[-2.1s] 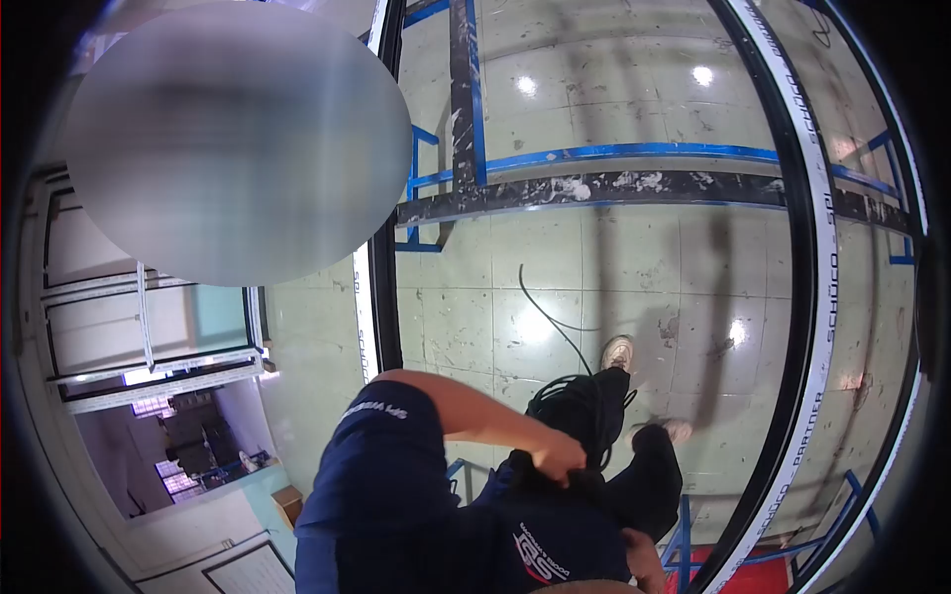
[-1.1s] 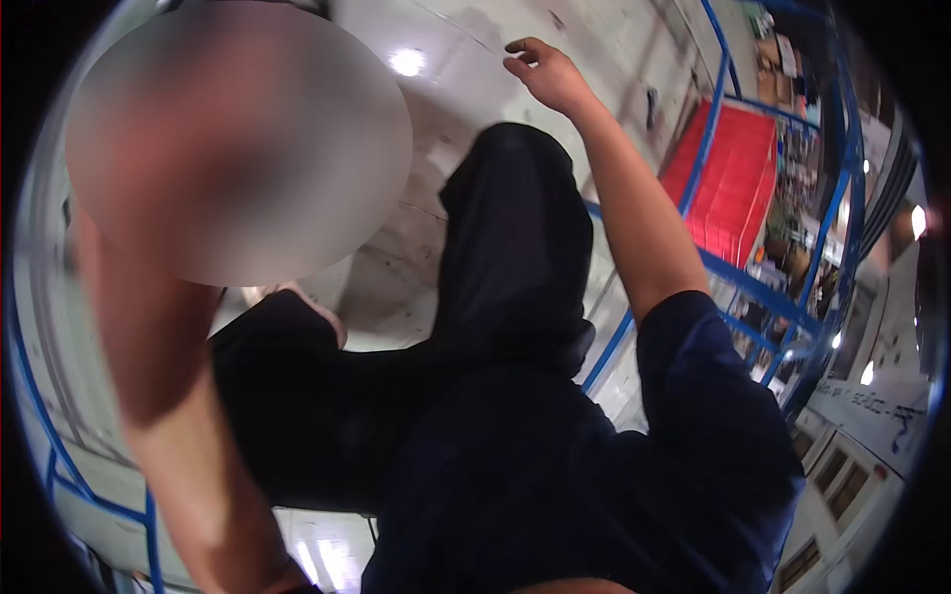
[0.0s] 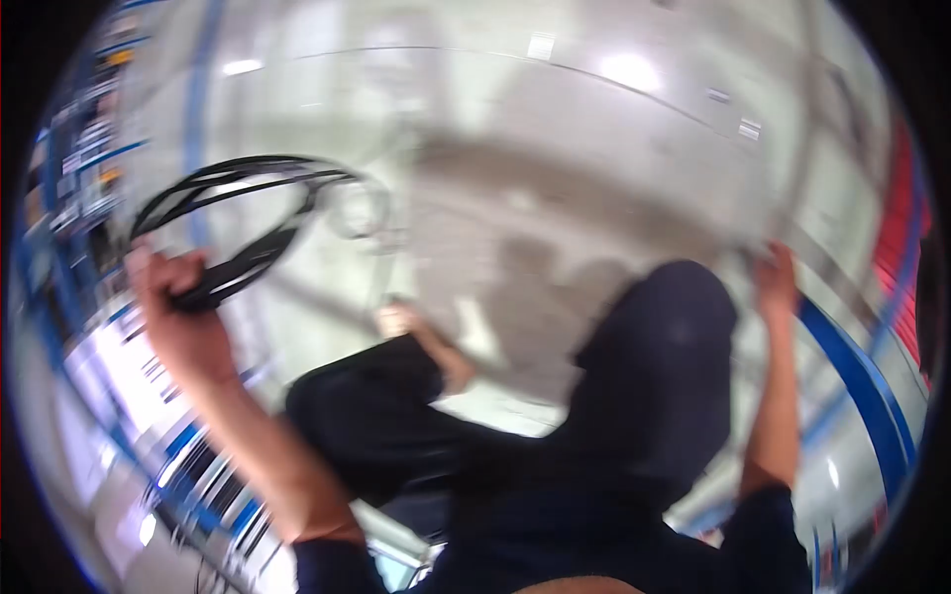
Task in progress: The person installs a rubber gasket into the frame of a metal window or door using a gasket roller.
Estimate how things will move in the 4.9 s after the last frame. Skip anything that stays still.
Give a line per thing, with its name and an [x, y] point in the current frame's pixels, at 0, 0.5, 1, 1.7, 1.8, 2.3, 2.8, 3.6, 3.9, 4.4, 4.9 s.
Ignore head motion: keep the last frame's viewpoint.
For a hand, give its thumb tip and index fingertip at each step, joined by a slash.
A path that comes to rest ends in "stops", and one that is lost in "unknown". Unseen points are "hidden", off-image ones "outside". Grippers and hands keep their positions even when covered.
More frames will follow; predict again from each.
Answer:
coiled black rubber gasket: [238, 223] [140, 269] [66, 169] outside outside outside outside hidden hidden hidden hidden
black gasket roller: [844, 97] [844, 97] [844, 97] [844, 97] [844, 97] [844, 97] [844, 97] hidden outside hidden hidden
left hand: [142, 260]/[152, 240] [56, 311]/[64, 280] unknown
right hand: [758, 260]/[767, 245] [756, 265]/[757, 247] [785, 254]/[786, 238] [795, 311]/[803, 307] [802, 288]/[812, 284] [838, 83]/[844, 92] [837, 154]/[844, 155] outside/[780, 4] [788, 4]/[786, 6] unknown

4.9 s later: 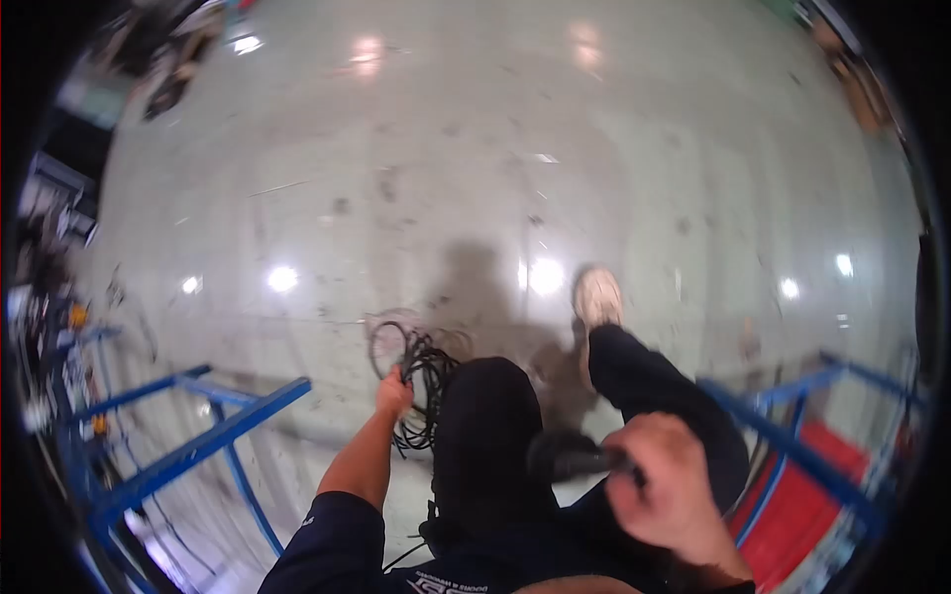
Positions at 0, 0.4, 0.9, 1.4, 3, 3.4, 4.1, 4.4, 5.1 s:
coiled black rubber gasket: [419, 389] [393, 397] hidden hidden hidden hidden hidden hidden hidden
black gasket roller: [582, 459] [549, 162] [722, 24] [108, 61] [166, 557] [168, 572] stops
left hand: [408, 381]/[402, 369] [374, 407]/[369, 401] unknown
right hand: [620, 473]/[613, 451] [566, 193]/[557, 180] [726, 66]/[726, 67] [118, 59]/[125, 61] [121, 549]/[132, 557] unknown

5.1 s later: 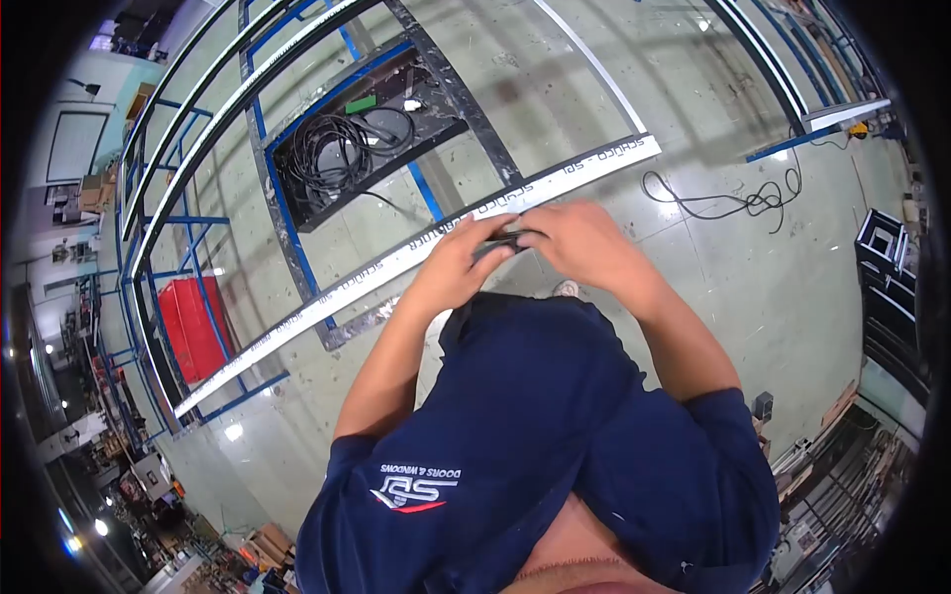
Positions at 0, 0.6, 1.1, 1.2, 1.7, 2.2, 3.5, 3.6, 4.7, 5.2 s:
coiled black rubber gasket: [330, 156] [361, 124] [410, 72] [421, 60] [452, 46] [410, 81] [402, 87] [402, 88] [407, 84] [491, 58]
left hand: [508, 254]/[511, 221] [535, 198]/[540, 198] [578, 143]/[578, 141] [584, 136]/[584, 137] [602, 121]/[598, 124] [617, 139]/[612, 143] [622, 141]/[611, 148] stops
right hand: [528, 238]/[531, 227] [563, 194]/[565, 186] [593, 145]/[598, 135] [601, 139]/[606, 130] [631, 103]/[629, 99] [679, 118]/[681, 119] [647, 113]/[638, 129] [649, 116]/[640, 131] [661, 121]/[653, 132] [687, 157]/[679, 167]

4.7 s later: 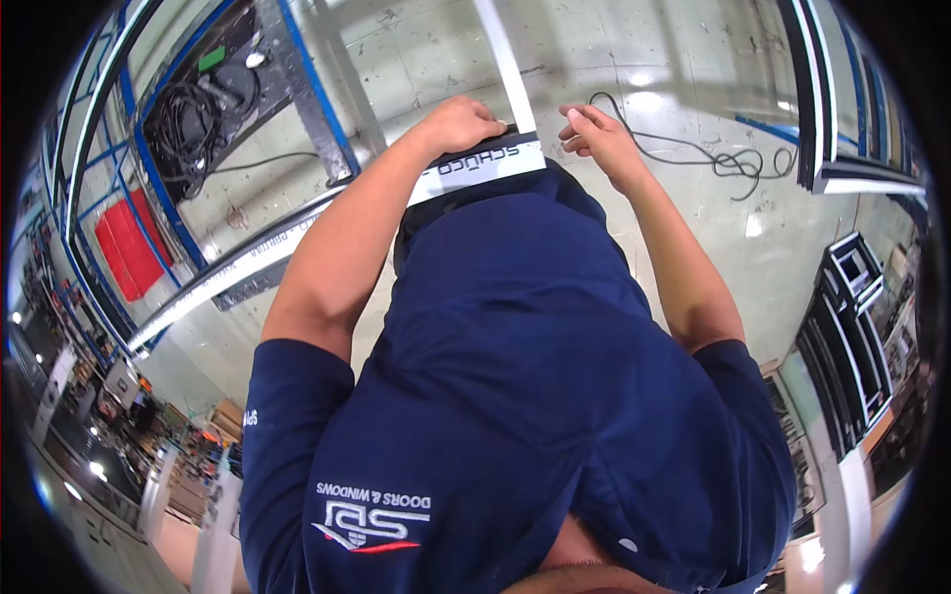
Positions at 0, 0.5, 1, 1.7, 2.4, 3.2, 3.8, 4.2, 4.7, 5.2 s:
coiled black rubber gasket: [189, 122] [254, 83] [272, 80] [247, 90] [185, 130] [167, 149] [161, 157] [187, 131] [173, 162] [184, 187]
black gasket roller: [223, 92] [223, 92] [223, 92] [223, 92] [223, 92] [223, 92] [223, 92] [219, 89] [251, 84] [456, 114]
left hand: [504, 127]/[489, 131] [499, 129]/[485, 140] [495, 128]/[482, 138] [496, 129]/[486, 137] [479, 134]/[475, 139] [378, 171]/[384, 162] [353, 184]/[350, 172] [357, 182]/[339, 148] [307, 186]/[307, 187] [273, 233]/[271, 232]
right hand: [572, 113]/[563, 114] [616, 145]/[606, 147] [624, 219]/[620, 223] [611, 160]/[607, 158] [483, 89]/[470, 78] [459, 137]/[467, 131] [424, 146]/[435, 138] [220, 114]/[219, 92] [215, 99]/[241, 100] [471, 115]/[485, 109]

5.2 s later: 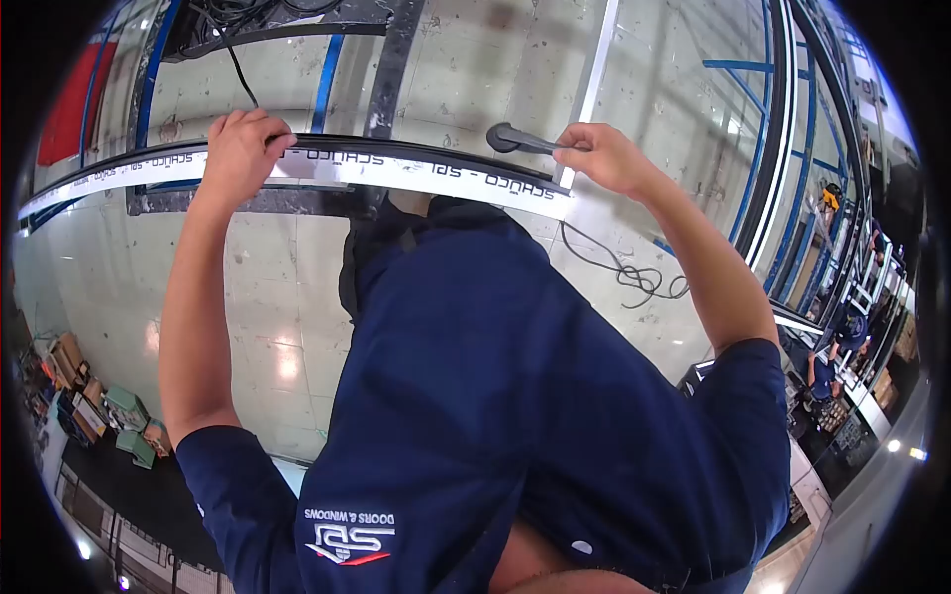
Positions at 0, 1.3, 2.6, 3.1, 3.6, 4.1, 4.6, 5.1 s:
coiled black rubber gasket: [245, 18] [240, 41] [232, 66] [168, 76] [109, 112] [144, 132] [123, 94] [116, 98]
black gasket roller: [528, 143] [502, 156] [367, 131] [292, 130] [267, 130] [234, 131] [198, 136] [183, 136]
left hand: [286, 139]/[281, 138] [297, 127]/[291, 130] [303, 134]/[301, 127] [169, 114]/[162, 119] [99, 167]/[93, 178] [118, 125]/[122, 121] [127, 145]/[127, 139] [114, 151]/[114, 143]
right hand: [559, 153]/[560, 153] [528, 161]/[526, 156] [383, 136]/[394, 134] [306, 132]/[319, 129] [276, 129]/[288, 127] [230, 130]/[245, 128] [189, 136]/[202, 132] [176, 132]/[191, 129]

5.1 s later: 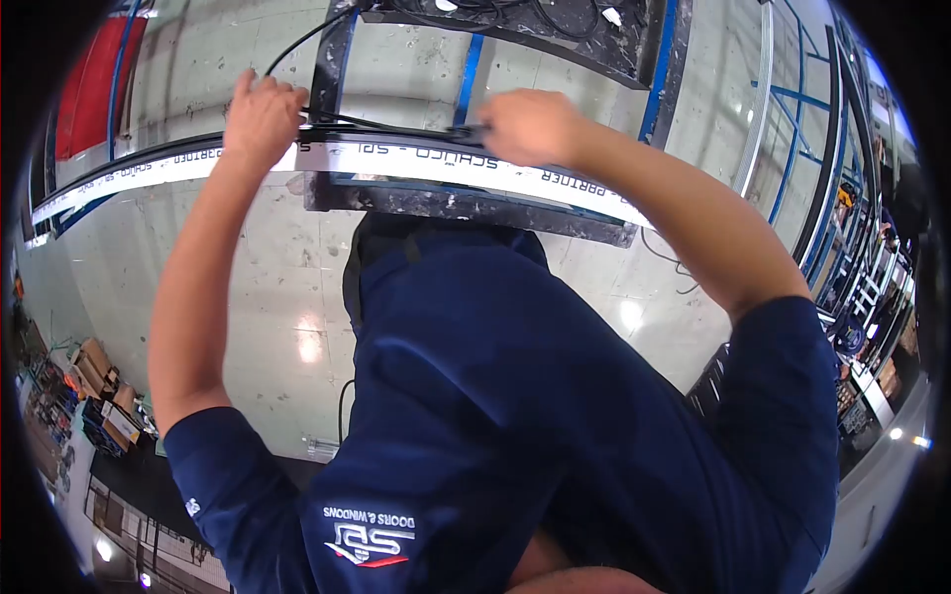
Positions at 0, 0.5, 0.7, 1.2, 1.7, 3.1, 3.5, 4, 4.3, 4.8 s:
coiled black rubber gasket: [305, 39] [197, 35] outside outside outside outside outside outside outside outside
black gasket roller: [471, 132] [356, 120] [367, 123] [293, 122] [245, 124] [207, 135] outside outside outside [255, 119]
left hand: [297, 118]/[295, 106] [139, 117]/[142, 103] [149, 144]/[150, 135] [163, 140]/[163, 133] [169, 139]/[167, 137] unknown
right hand: [501, 133]/[502, 132] [378, 124]/[386, 117] [377, 127]/[389, 120] [305, 127]/[314, 119] [262, 127]/[270, 120] [216, 139]/[230, 127] outside outside outside [268, 115]/[276, 106]

